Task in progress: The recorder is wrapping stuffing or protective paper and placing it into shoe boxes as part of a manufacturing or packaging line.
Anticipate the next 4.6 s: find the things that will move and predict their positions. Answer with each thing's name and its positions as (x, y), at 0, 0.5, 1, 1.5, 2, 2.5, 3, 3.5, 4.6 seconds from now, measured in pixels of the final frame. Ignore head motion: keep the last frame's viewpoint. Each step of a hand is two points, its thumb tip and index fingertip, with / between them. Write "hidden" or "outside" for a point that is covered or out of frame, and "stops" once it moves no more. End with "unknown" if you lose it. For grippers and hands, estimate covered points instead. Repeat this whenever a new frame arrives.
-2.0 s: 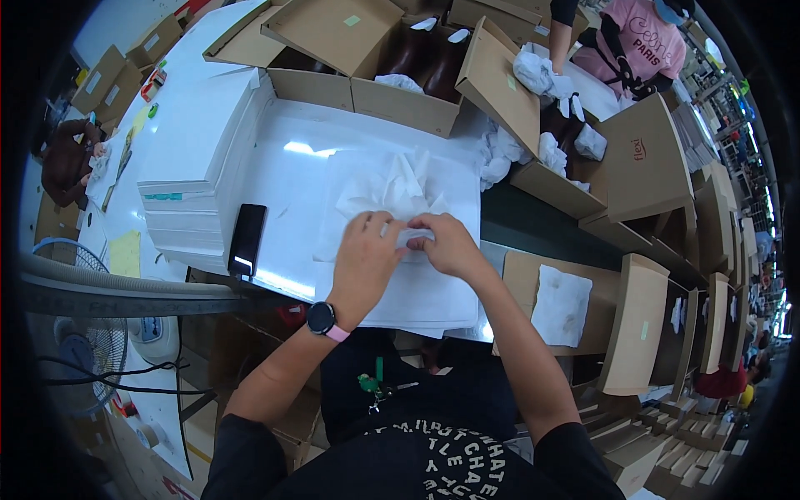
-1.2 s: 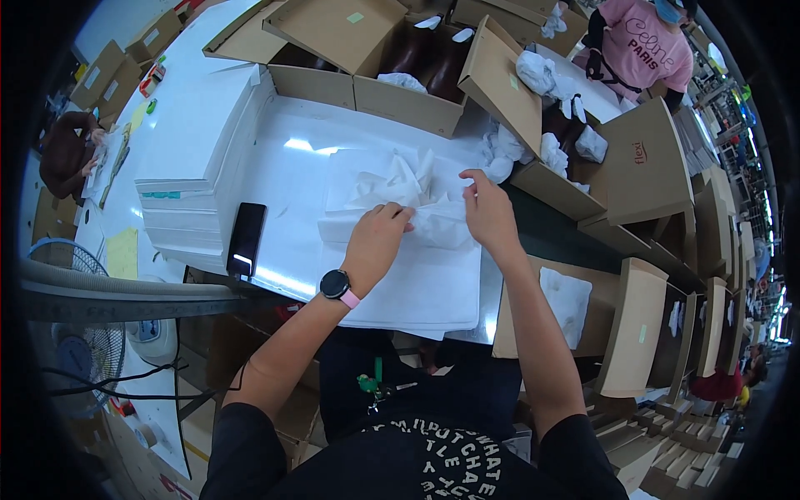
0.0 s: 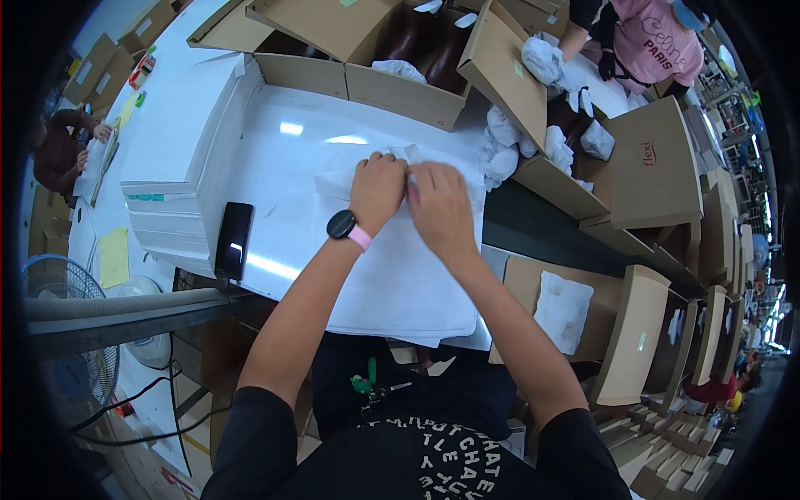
white tissue paper bundle: (402, 169) (396, 153) (417, 263) (406, 312) (421, 344) (440, 352) (443, 346) (465, 356) (462, 348)
left hand: (398, 175)/(403, 166) (394, 206)/(396, 198) (416, 278)/(426, 258) (410, 293)/(430, 295) (415, 321)/(434, 324) (434, 367)/(451, 348) (431, 370)/(454, 346) (449, 412)/(468, 372) (457, 377)/(448, 328)
right hand: (411, 194)/(414, 169) (408, 176)/(411, 142) (424, 282)/(411, 279) (444, 340)/(448, 307) (423, 402)/(390, 397) (439, 405)/(407, 413) (429, 379)/(468, 323) (485, 317)/(464, 289) (468, 370)/(479, 328)

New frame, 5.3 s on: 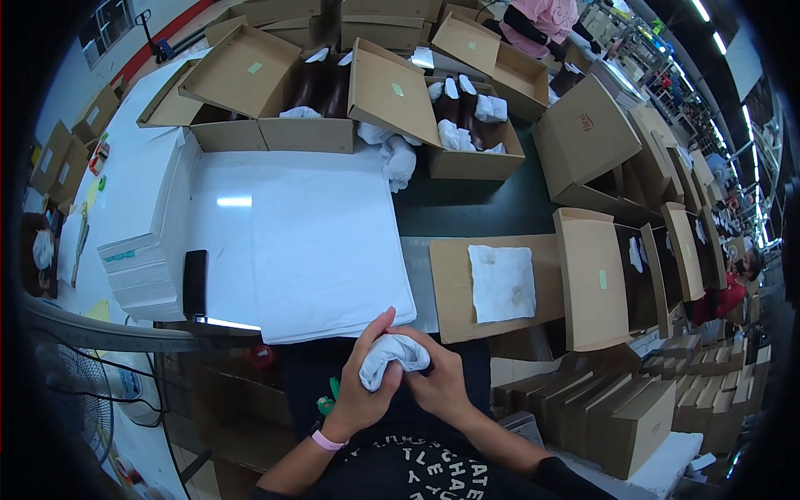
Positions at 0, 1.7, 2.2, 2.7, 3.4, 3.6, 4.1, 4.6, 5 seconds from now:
white tissue paper bundle: (391, 354) (426, 345) hidden hidden hidden hidden hidden hidden hidden
left hand: (407, 369)/(384, 315) (394, 372)/(399, 313) (286, 295)/(291, 278) (197, 213)/(198, 202) (147, 186)/(141, 180) (141, 191)/(139, 185) (144, 187)/(146, 175) (133, 184)/(134, 180) (143, 189)/(147, 178)
right hand: (396, 367)/(393, 330) (445, 366)/(442, 305) (595, 202)/(587, 197) (434, 283)/(445, 262) (427, 291)/(437, 268) stops

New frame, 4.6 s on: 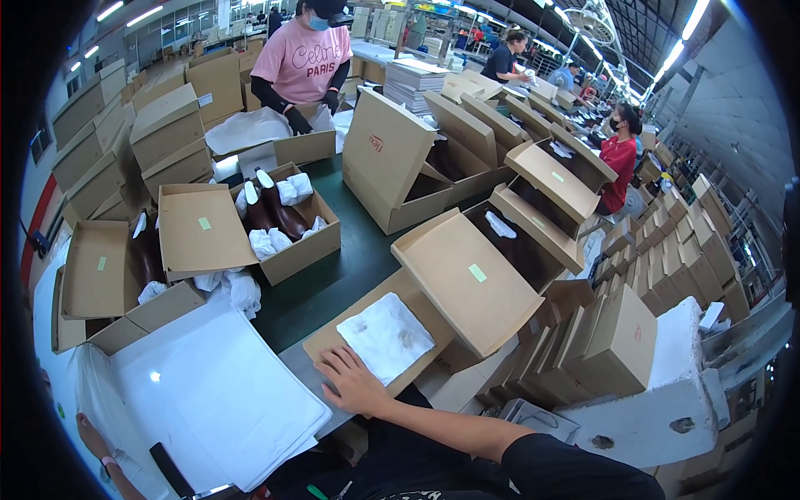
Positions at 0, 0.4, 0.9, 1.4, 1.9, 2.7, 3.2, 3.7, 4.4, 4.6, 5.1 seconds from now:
crumpled white stuffing paper: (106, 400) (103, 398) (105, 398) (103, 396) (101, 397) (109, 391) (256, 359) (250, 410) (240, 415) (242, 420) (243, 402)
left hand: (79, 410)/(77, 405) (87, 410)/(84, 399) (84, 398)/(81, 399) (83, 402)/(83, 405) (84, 402)/(78, 398) (90, 408)/(84, 406) (295, 435)/(276, 421) (256, 446)/(247, 429) (250, 450)/(231, 435) (238, 444)/(239, 425) (229, 434)/(234, 419)

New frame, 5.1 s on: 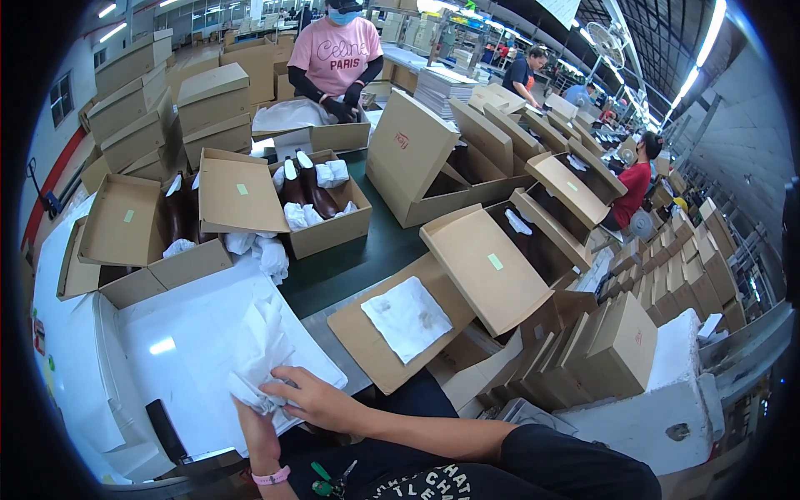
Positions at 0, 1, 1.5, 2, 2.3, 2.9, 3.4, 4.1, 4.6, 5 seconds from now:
crumpled white stuffing paper: (262, 359) (250, 355) (249, 351) (247, 351) (245, 354) (238, 336) (236, 333) (233, 329) (231, 321) (229, 318)
white wrapping tissue sheet: (244, 362) (244, 362) (244, 362) (247, 358) (244, 358) (247, 353) (241, 354) (245, 345) (248, 332) (245, 327)
left hand: (241, 392)/(248, 379) (257, 413)/(250, 411) (270, 422)/(241, 397) (267, 420)/(261, 415) (253, 410)/(250, 410) (251, 391)/(239, 369) (243, 379)/(236, 364) (252, 383)/(236, 356) (243, 373)/(233, 352) (239, 368)/(231, 349)
right hand: (287, 411)/(264, 386) (279, 404)/(257, 377) (277, 394)/(254, 375) (279, 389)/(254, 372) (278, 401)/(253, 375) (261, 379)/(251, 366) (257, 383)/(244, 355) (249, 355)/(248, 341) (264, 303)/(262, 295) (268, 314)/(272, 295)

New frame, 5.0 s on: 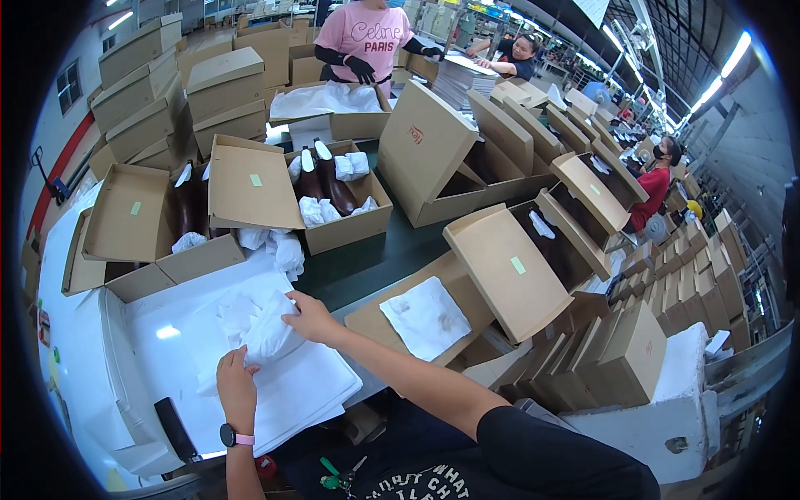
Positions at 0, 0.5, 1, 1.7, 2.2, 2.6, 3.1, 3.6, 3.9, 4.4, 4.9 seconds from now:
white wrapping tissue sheet: (260, 340) (247, 342) (242, 333) (242, 323) (243, 325) (236, 309) (245, 370) (294, 404) (309, 409) (312, 407) (332, 409)
left hand: (251, 370)/(242, 351) (245, 364)/(239, 348) (234, 354)/(232, 339) (235, 344)/(235, 331) (235, 327)/(236, 315) (225, 343)/(221, 334) (267, 382)/(266, 363) (269, 392)/(283, 377) (297, 408)/(300, 388) (320, 417)/(319, 399) (360, 442)/(352, 415)
right hand: (281, 314)/(284, 294) (263, 335)/(253, 313) (250, 349)/(248, 340) (247, 341)/(243, 329) (248, 327)/(237, 311) (237, 319)/(232, 305) (275, 410)/(272, 379) (331, 435)/(297, 417) (338, 451)/(325, 451) (343, 453)/(330, 424) (336, 430)/(337, 384)

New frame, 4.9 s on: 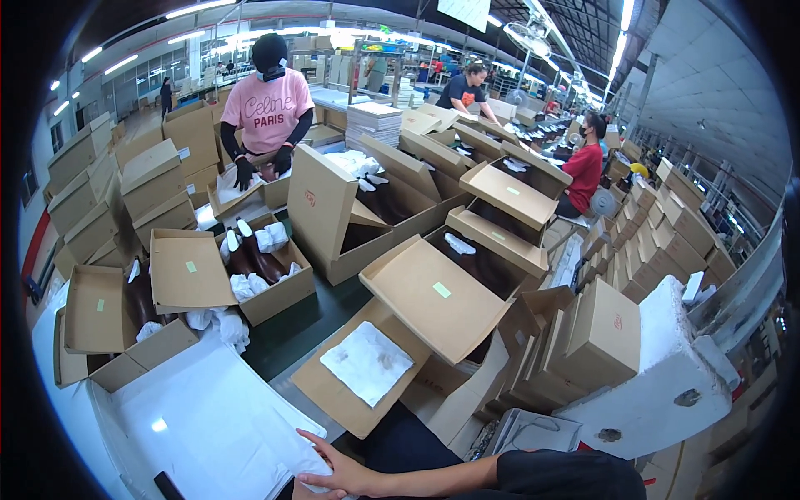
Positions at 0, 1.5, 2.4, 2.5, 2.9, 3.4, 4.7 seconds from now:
white wrapping tissue sheet: (295, 457) (298, 466) (306, 478) (306, 477) (305, 477) (295, 477) (361, 167)
left hand: (325, 483)/(317, 461) (334, 492)/(286, 455) (316, 487)/(297, 466) (313, 484)/(296, 465) (300, 478)/(282, 461) (291, 478)/(269, 448) (193, 451)/(181, 429)
right hand: (299, 475)/(296, 435) (309, 471)/(305, 463) (324, 486)/(297, 461) (320, 484)/(296, 458) (314, 484)/(293, 456) (305, 490)/(286, 453) (411, 173)/(376, 164)

